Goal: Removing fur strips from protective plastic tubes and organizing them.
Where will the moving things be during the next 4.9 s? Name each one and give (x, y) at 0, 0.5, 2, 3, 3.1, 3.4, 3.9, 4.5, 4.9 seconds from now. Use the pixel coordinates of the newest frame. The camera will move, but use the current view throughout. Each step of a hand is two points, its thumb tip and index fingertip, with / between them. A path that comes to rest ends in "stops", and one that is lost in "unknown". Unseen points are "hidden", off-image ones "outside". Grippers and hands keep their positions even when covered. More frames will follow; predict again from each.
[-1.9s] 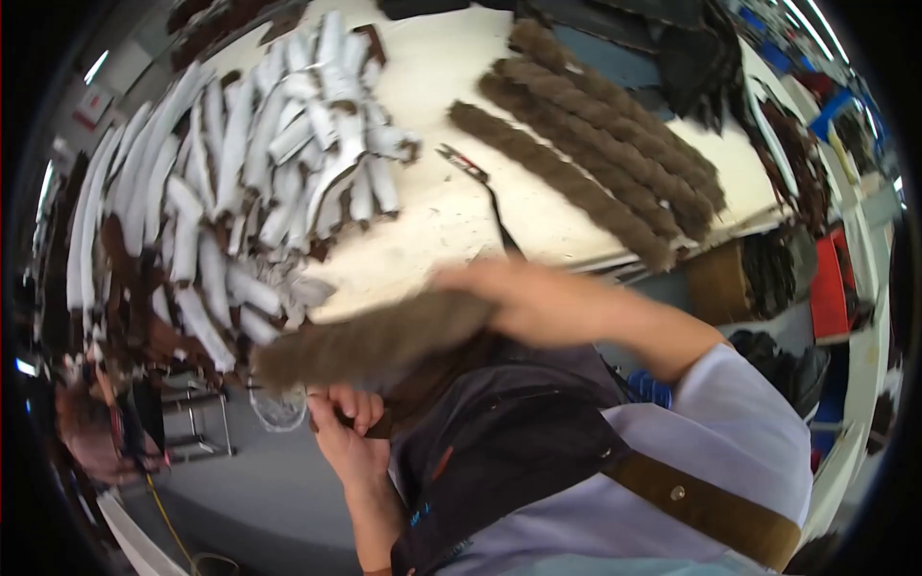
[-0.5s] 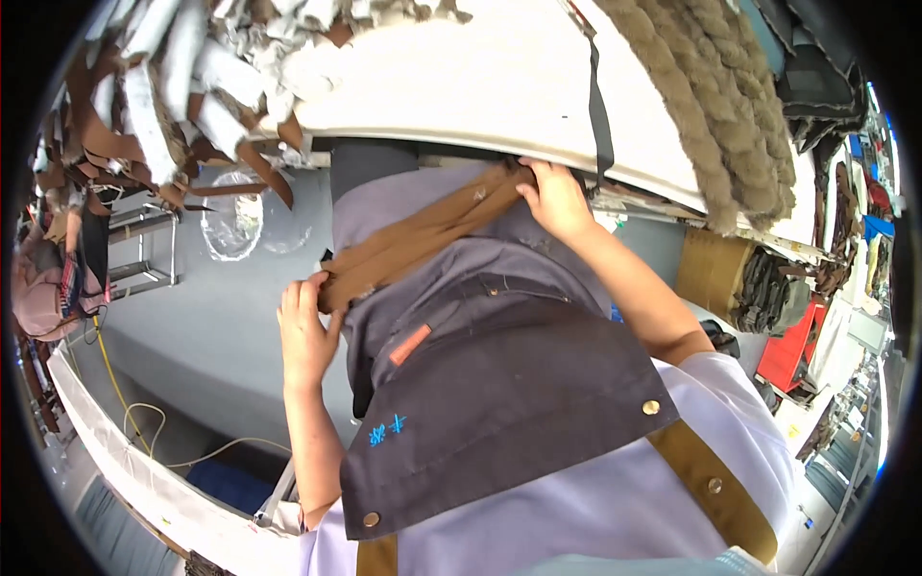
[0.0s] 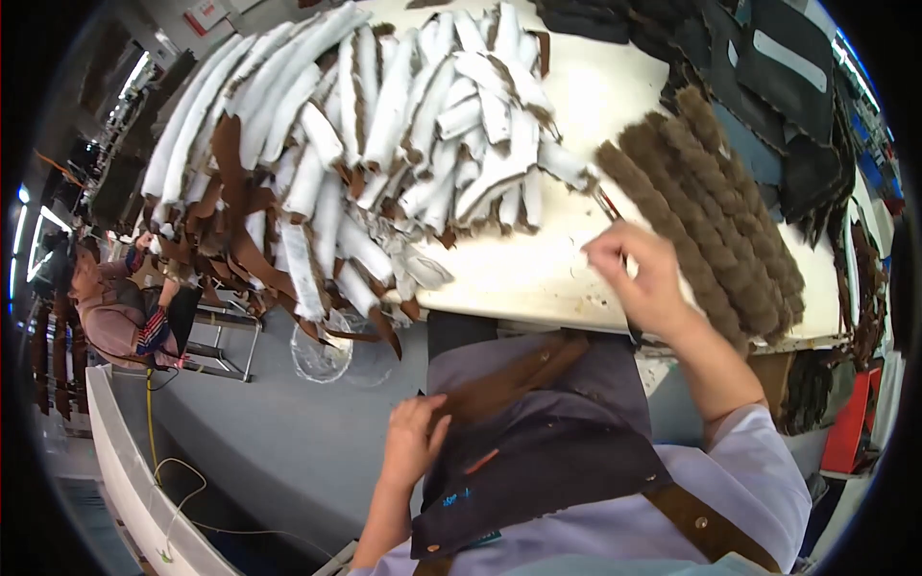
brown fur tube with white lining: hidden hidden (267, 478) (388, 425) (388, 422) (376, 412) (405, 387) (356, 430) (342, 434)
left hand: (447, 420)/(441, 402) (450, 418)/(446, 407) (172, 484)/(173, 458) (424, 417)/(422, 420) (423, 417)/(421, 420) (438, 415)/(433, 418) (442, 425)/(413, 404) (332, 404)/(338, 399) (309, 409)/(321, 406)
right hand: (597, 258)/(596, 254) (353, 101)/(372, 92) (463, 461)/(459, 449) (491, 425)/(489, 418) (490, 423)/(487, 416) (491, 420)/(481, 418) (470, 413)/(468, 410) (573, 227)/(576, 207) (613, 193)/(614, 174)

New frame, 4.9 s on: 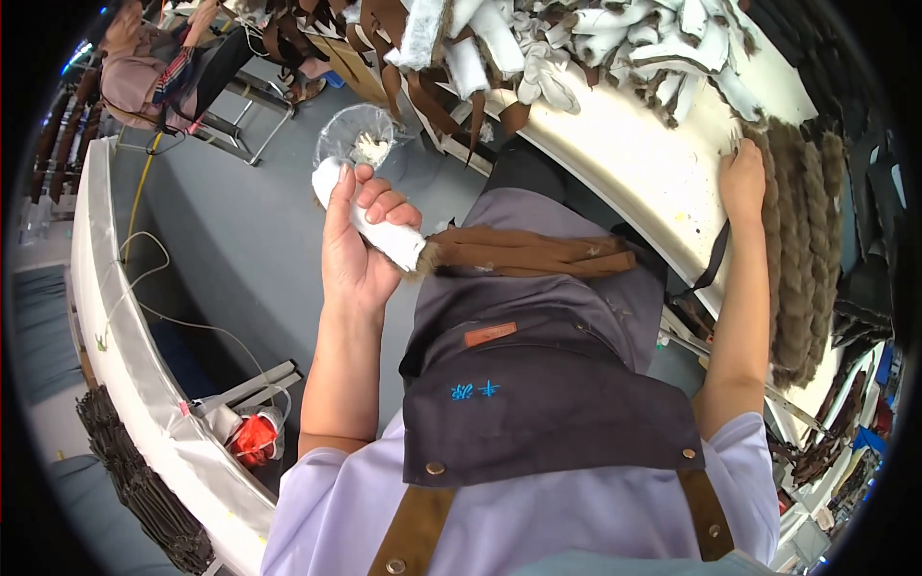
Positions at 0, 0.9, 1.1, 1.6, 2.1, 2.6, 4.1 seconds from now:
brown fur tube with white lining: (369, 219) (344, 209) (352, 214) (393, 225) (414, 225) (420, 203) (403, 218)
thread snips with black strap: (735, 147) (487, 295) (489, 300) (504, 291) (494, 306) (496, 298) (740, 190)
left hand: (342, 172)/(359, 174) (300, 202)/(361, 200) (321, 208)/(387, 217) (418, 221)/(459, 239) (420, 198)/(460, 233) (429, 187)/(468, 224) (487, 223)/(504, 215)
right hand: (735, 154)/(742, 142) (496, 300)/(490, 312) (491, 300)/(490, 312) (498, 290)/(510, 270) (496, 293)/(491, 287) (502, 298)/(491, 320) (717, 199)/(736, 181)

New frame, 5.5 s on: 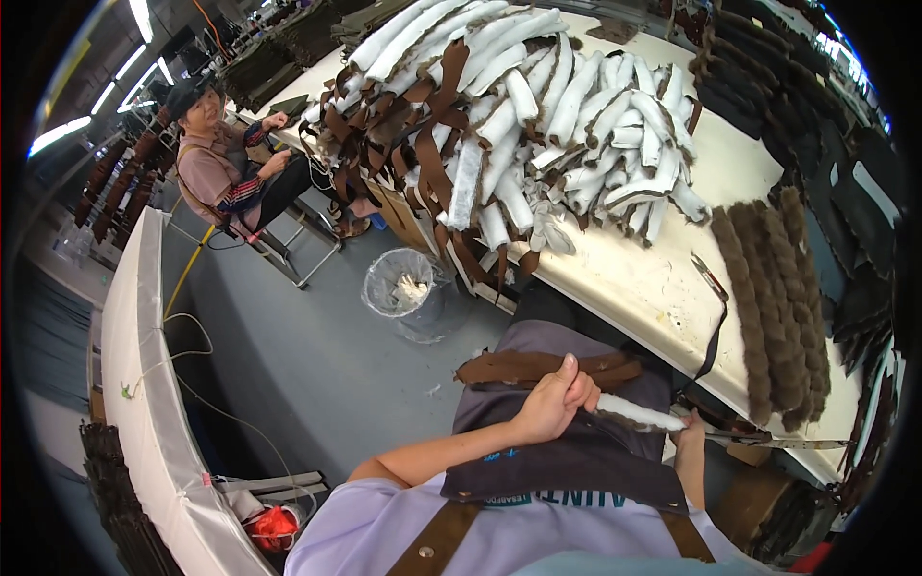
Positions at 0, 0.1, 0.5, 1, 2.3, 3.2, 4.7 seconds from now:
brown fur tube with white lining: (608, 406) (613, 413) (618, 441) (620, 439) (612, 415) (451, 351) (504, 396)
left hand: (568, 353)/(568, 399) (575, 362)/(569, 407) (597, 388)/(572, 427) (617, 403)/(587, 437) (498, 402)/(482, 420) (431, 253)/(424, 268) (428, 230)/(409, 225)
right hand: (694, 409)/(690, 421) (697, 409)/(693, 418) (694, 422)/(689, 427) (685, 416)/(688, 423) (724, 369)/(704, 368) (431, 355)/(446, 367) (487, 401)/(502, 417)

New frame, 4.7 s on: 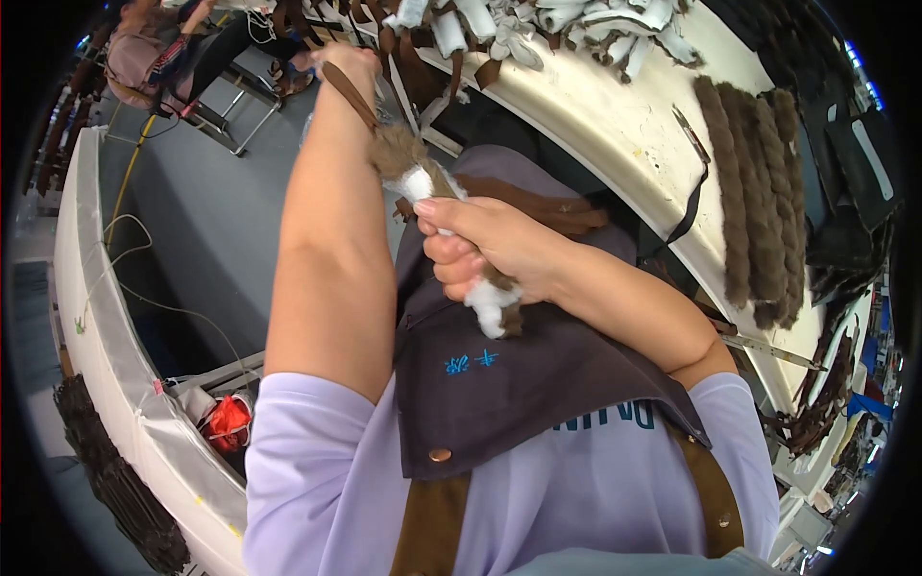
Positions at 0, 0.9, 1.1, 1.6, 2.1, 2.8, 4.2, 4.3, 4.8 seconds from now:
brown fur tube with white lining: (449, 230) (455, 178) (407, 162) (463, 216) (422, 332) (585, 176) (547, 208) (553, 183) (563, 191)
brown ribbon: (350, 95) hidden hidden hidden (271, 161) (435, 130) (452, 157) (436, 161) (424, 177)
left hand: (368, 62)/(347, 59) (447, 128)/(430, 123) (415, 92)/(389, 100) (352, 84)/(322, 93) (189, 140)/(228, 105) (371, 152)/(373, 136) (522, 146)/(539, 191) (525, 150)/(539, 195) (545, 148)/(553, 189)
right hand: (426, 209)/(446, 232) (423, 163)/(432, 180) (384, 152)/(406, 153) (566, 296)/(572, 319) (736, 382)/(725, 398) (603, 247)/(600, 207) (549, 248)/(547, 241) (590, 222)/(596, 209) (705, 146)/(708, 136)

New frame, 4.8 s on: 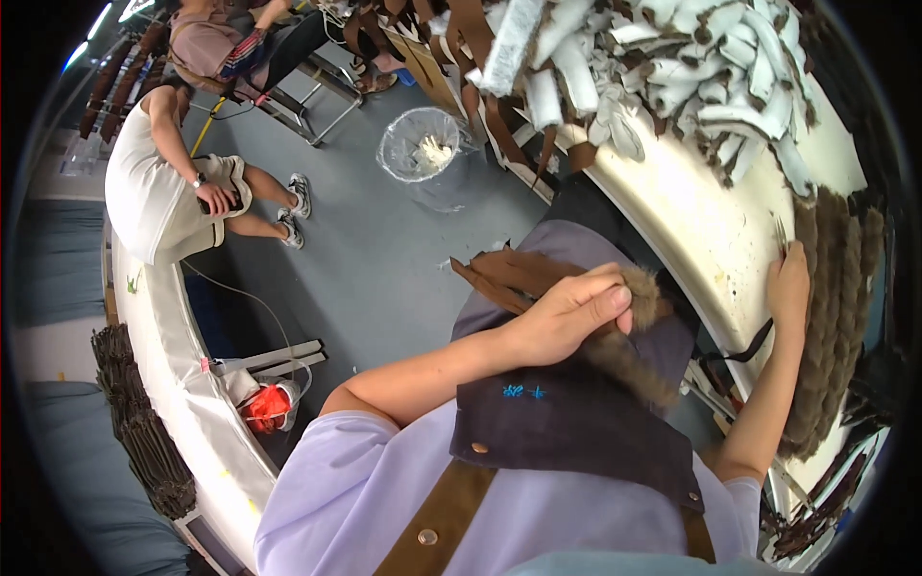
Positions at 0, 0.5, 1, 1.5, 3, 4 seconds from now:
brown fur tube with white lining: (628, 338) (615, 303) (614, 310) stops
thread snips with black strap: (782, 239) (645, 356) (633, 363) (632, 345) (636, 351) (626, 342)
brown ribbon: (493, 291) (554, 282) (554, 298) (539, 297) (545, 295) (531, 300)
left hand: (623, 291)/(620, 328) (617, 307)/(612, 320) (618, 326)/(620, 324) (609, 326)/(621, 319) (606, 315)/(602, 347) (605, 324)/(600, 349)
right hand: (786, 260)/(792, 248) (666, 343)/(633, 384) (650, 356)/(623, 392) (642, 346)/(625, 376) (644, 350)/(624, 382) (636, 340)/(621, 372)

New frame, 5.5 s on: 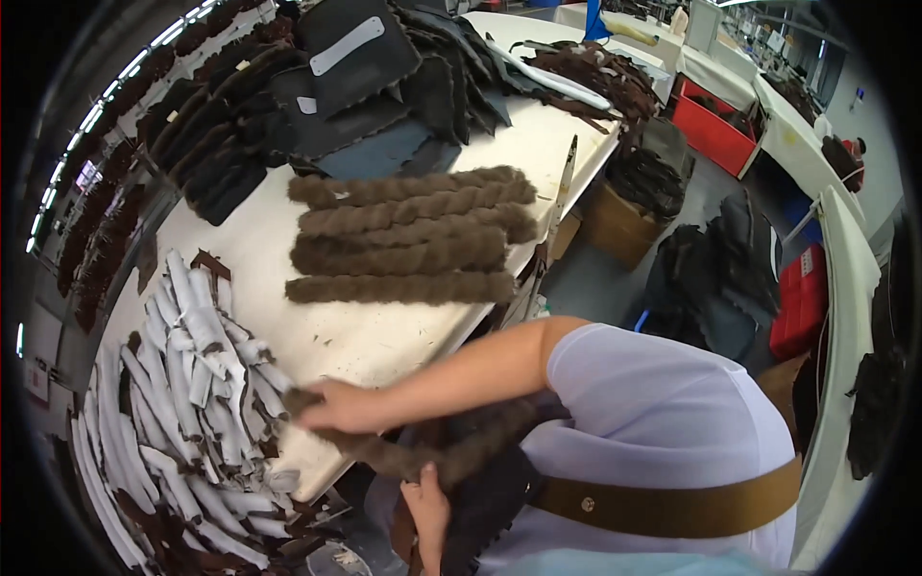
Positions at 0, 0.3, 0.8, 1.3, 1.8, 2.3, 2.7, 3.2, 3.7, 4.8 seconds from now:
brown fur tube with white lining: (415, 458) (400, 487) (326, 341) (387, 302) stops
white inside-out fur tube: hidden hidden hidden hidden hidden hidden hidden (160, 548) (160, 548) outside
brown ribbon: (405, 533) (395, 559) (319, 544) outside (348, 535) (357, 530) outside outside outside hidden
bundle of brown ribbons: (429, 482) (429, 482) (429, 482) (429, 482) (429, 482) (413, 500) (341, 562) stops
left hand: (433, 467)/(431, 460) (384, 496)/(398, 497) (392, 489)/(399, 484) (422, 489)/(406, 482) (438, 545)/(421, 537) (429, 570)/(391, 565) outside unknown
right hand: (306, 425)/(303, 420) (329, 372)/(324, 346) (413, 295)/(359, 286) (404, 361)/(364, 338) (448, 453)/(448, 452) (437, 412)/(426, 402) (419, 471)/(413, 467) (371, 488)/(364, 485) (195, 451)/(185, 462) (386, 545)/(352, 534)

